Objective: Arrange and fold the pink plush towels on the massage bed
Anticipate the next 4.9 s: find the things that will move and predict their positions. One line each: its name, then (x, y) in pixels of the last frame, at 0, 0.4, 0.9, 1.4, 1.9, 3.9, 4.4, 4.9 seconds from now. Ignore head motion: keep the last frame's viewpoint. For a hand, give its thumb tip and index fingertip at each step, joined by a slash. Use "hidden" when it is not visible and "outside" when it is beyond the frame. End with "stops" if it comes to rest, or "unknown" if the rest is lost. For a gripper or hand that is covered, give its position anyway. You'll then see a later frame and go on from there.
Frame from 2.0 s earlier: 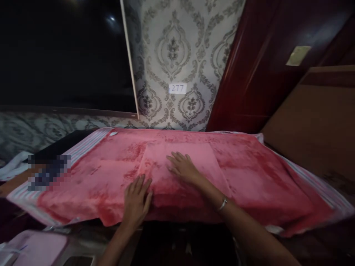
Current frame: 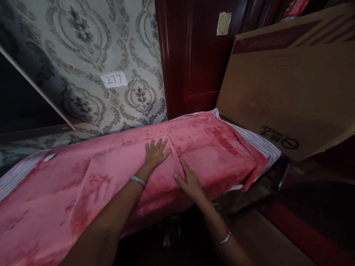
pink plush towel: (130, 185) (130, 187) (136, 184) (139, 185) (137, 186) (147, 190) (150, 189) (143, 190)
left hand: (169, 151)/(166, 141) (164, 151)/(161, 139) (92, 202)/(88, 188) (92, 200)/(85, 191) (83, 208)/(75, 199) unknown
right hand: (175, 175)/(180, 160) (177, 174)/(181, 161) (177, 172)/(181, 160) (176, 176)/(178, 161) (179, 176)/(184, 162) (168, 140)/(170, 145) (174, 144)/(177, 146) (166, 141)/(168, 137)

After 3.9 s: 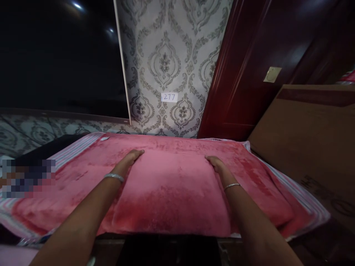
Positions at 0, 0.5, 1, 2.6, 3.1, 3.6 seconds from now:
right hand: (201, 153)/(200, 159) (203, 159)/(204, 162) (198, 154)/(200, 151) (196, 166)/(197, 159) (209, 174)/(209, 168) (210, 166)/(206, 158)

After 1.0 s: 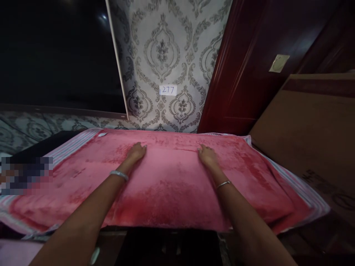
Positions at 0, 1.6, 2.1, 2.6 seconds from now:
left hand: (147, 145)/(143, 144) (156, 160)/(154, 153) (140, 162)/(134, 156) (138, 157)/(134, 147)
right hand: (198, 149)/(199, 146) (196, 162)/(197, 155) (209, 170)/(209, 163) (210, 161)/(206, 154)

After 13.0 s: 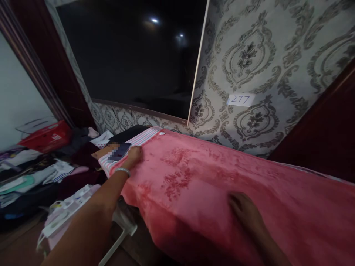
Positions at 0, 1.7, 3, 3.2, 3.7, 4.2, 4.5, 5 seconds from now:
pink plush towel: (233, 192) (231, 195) (232, 204) (234, 210) (235, 212) (231, 209) (242, 214) (256, 227)
left hand: (141, 152)/(142, 151) (139, 146)/(142, 143) (135, 147)/(137, 145) (132, 141)/(134, 140) (129, 137)/(129, 136) unknown
right hand: (233, 198)/(229, 196) (226, 178)/(224, 181) (229, 181)/(227, 184) (227, 183)/(223, 185) (225, 189)/(224, 181) (223, 187)/(219, 185) (236, 186)/(230, 189) (256, 190)/(248, 189)

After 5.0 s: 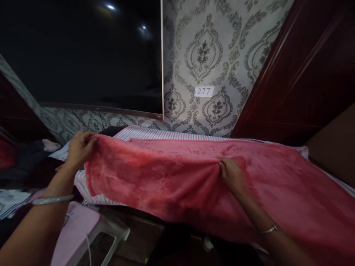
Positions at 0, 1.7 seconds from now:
pink plush towel: (222, 188) (236, 172)
left hand: (96, 140)/(97, 138) (90, 103)/(87, 98)
right hand: (221, 163)/(216, 164) (290, 104)/(280, 103)

